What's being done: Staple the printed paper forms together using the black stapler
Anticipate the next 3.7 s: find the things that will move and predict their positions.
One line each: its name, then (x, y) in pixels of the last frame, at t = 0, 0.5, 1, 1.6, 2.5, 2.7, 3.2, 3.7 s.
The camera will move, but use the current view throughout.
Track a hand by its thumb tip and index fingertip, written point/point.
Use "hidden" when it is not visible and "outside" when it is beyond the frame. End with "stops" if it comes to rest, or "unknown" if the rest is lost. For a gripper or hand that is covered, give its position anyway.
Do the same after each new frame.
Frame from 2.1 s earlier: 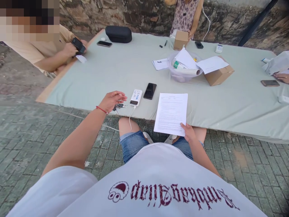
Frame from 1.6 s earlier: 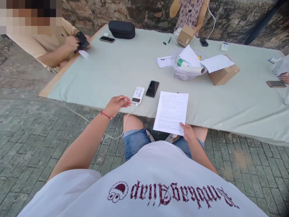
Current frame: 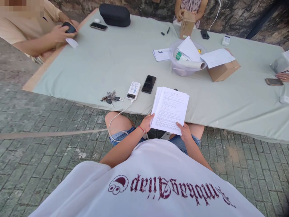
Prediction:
stack of printed paper forms: (170, 110) (180, 108) (169, 110) (169, 113) (179, 109) (176, 110) (170, 113) (172, 111)
right hand: (176, 122)/(177, 120) (192, 120)/(193, 118) (181, 123)/(180, 122) (178, 125)/(179, 124) (192, 122)/(193, 118) (189, 122)/(189, 118) (181, 124)/(180, 121) (185, 122)/(185, 121)

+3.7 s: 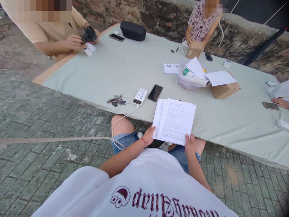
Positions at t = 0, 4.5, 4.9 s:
stack of printed paper forms: (175, 121) (169, 121) (168, 121)

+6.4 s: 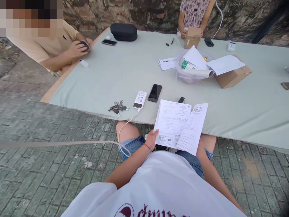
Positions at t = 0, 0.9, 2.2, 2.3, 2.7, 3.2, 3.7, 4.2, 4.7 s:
stack of printed paper forms: (178, 125) (177, 123) (174, 122) (173, 122) (172, 122) (173, 123) (177, 109) (179, 115) (179, 117)
left hand: (159, 129)/(160, 129) (161, 129)/(161, 129) (157, 127)/(161, 128) (157, 127)/(162, 127) (162, 132)/(162, 129) (164, 132)/(164, 130) (161, 122)/(160, 118) (164, 112)/(164, 112) (163, 119)/(163, 120)

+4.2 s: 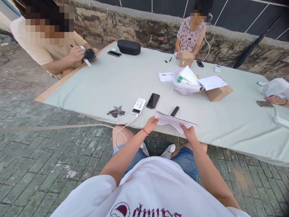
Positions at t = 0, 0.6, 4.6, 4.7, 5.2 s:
left hand: (161, 119)/(161, 118) (160, 125)/(160, 126) (142, 120)/(142, 117) (142, 121)/(143, 118) (145, 121)/(144, 120)
right hand: (181, 124)/(181, 121) (185, 131)/(184, 130) (194, 132)/(193, 130) stops

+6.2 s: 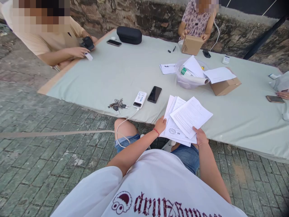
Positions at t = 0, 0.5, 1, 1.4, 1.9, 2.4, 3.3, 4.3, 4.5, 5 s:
stack of printed paper forms: (184, 119) (186, 119) (181, 118) (181, 118) (178, 119) (187, 104) (180, 108) (179, 107) (182, 107) (179, 109)
left hand: (166, 119)/(167, 120) (168, 116)/(168, 116) (168, 117)/(169, 115) (167, 114)/(168, 115) (171, 117)/(169, 115) (168, 111)/(170, 107) (166, 114)/(166, 106) (166, 115)/(165, 109) (169, 115)/(168, 108) (167, 117)/(167, 109)
right hand: (192, 127)/(193, 124) (189, 129)/(190, 124) (191, 125)/(192, 124) (193, 124)/(193, 126) (189, 123)/(190, 124) (188, 115)/(192, 106) (182, 116)/(184, 107) (182, 114)/(183, 106) stops

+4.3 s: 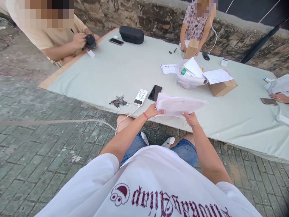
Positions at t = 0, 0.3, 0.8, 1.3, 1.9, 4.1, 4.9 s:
stack of printed paper forms: (178, 105) (181, 105) (178, 107) (179, 107) (175, 125) (171, 129) (174, 126)
right hand: (181, 112)/(182, 105) (181, 112)/(182, 103) (179, 113)/(181, 105) (179, 114)/(180, 108) (184, 125)/(183, 125) (186, 116)/(185, 116) (191, 114)/(190, 114)

